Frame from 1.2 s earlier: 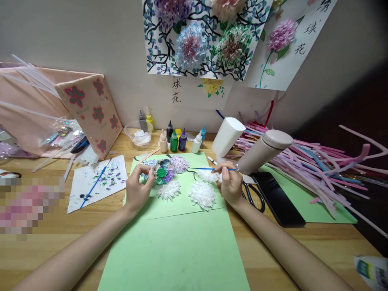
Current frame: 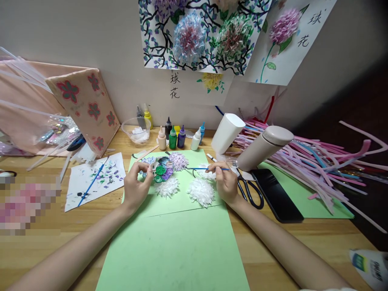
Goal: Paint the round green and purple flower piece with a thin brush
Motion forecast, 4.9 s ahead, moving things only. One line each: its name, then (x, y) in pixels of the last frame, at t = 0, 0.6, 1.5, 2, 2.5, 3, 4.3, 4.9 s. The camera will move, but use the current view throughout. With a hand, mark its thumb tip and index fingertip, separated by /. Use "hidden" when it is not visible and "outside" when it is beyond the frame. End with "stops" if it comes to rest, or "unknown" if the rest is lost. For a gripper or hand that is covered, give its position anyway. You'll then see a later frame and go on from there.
thin blue paintbrush: (207, 168) (210, 168) (201, 181) (198, 181) (192, 187) (192, 188) (193, 189) (199, 178)
right hand: (217, 168)/(209, 172) (218, 167)/(210, 171) (211, 186)/(203, 185) (208, 186)/(198, 183) (200, 193)/(190, 191) (199, 194)/(189, 192) (202, 194)/(191, 192) (208, 181)/(200, 179)

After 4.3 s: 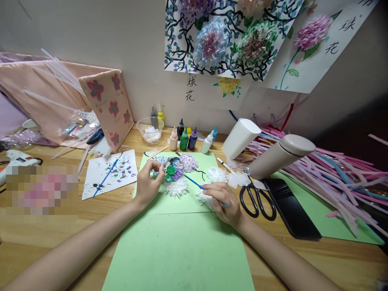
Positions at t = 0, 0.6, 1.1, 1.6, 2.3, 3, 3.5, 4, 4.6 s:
thin blue paintbrush: (205, 190) (211, 180) (225, 175) (216, 177) (217, 176) (207, 184) (205, 186) (209, 184) (209, 185)
right hand: (214, 196)/(203, 193) (220, 184)/(212, 181) (238, 176)/(226, 176) (224, 179)/(215, 178) (226, 179)/(217, 178) (216, 193)/(206, 186) (214, 195)/(204, 190) (219, 192)/(209, 187) (219, 195)/(208, 190)

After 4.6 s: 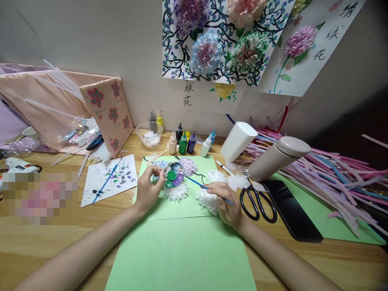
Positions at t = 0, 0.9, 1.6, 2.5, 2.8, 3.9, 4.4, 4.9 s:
thin blue paintbrush: (209, 189) (220, 178) (220, 187) (209, 195) (209, 195) (210, 194) stops
right hand: (219, 199)/(207, 194) (232, 181)/(222, 181) (227, 193)/(218, 189) (220, 206)/(206, 198) (219, 205)/(206, 198) (221, 206)/(208, 198) (224, 207)/(211, 197) (221, 202)/(210, 193)

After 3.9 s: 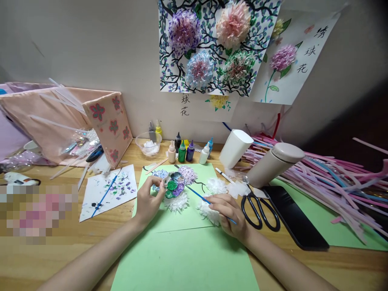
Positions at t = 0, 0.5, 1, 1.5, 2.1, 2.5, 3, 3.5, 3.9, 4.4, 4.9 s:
thin blue paintbrush: (211, 205) (214, 204) (213, 202) (210, 203) (210, 202) (210, 202) (211, 203) (211, 203) (211, 203) (211, 204) (224, 193)
right hand: (222, 216)/(209, 208) (225, 217)/(212, 208) (223, 212)/(211, 203) (222, 214)/(210, 206) (222, 214)/(209, 205) (223, 215)/(209, 206) (223, 214)/(209, 205) (221, 213)/(210, 206) (220, 212)/(210, 206) (221, 213)/(211, 207) (233, 199)/(224, 196)

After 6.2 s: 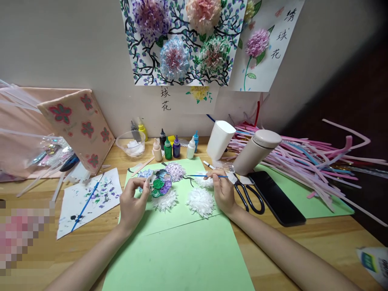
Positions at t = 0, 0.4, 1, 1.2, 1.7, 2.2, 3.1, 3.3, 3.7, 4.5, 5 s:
thin blue paintbrush: (206, 176) (205, 176) (205, 176) (205, 176) (205, 178) (206, 177) (205, 177) (211, 180) (200, 195) stops
right hand: (215, 175)/(208, 179) (214, 177)/(207, 180) (215, 177)/(207, 179) (214, 177)/(207, 180) (213, 178)/(205, 180) (214, 177)/(206, 180) (214, 178)/(207, 181) (221, 181)/(212, 182) (209, 201)/(198, 198) stops

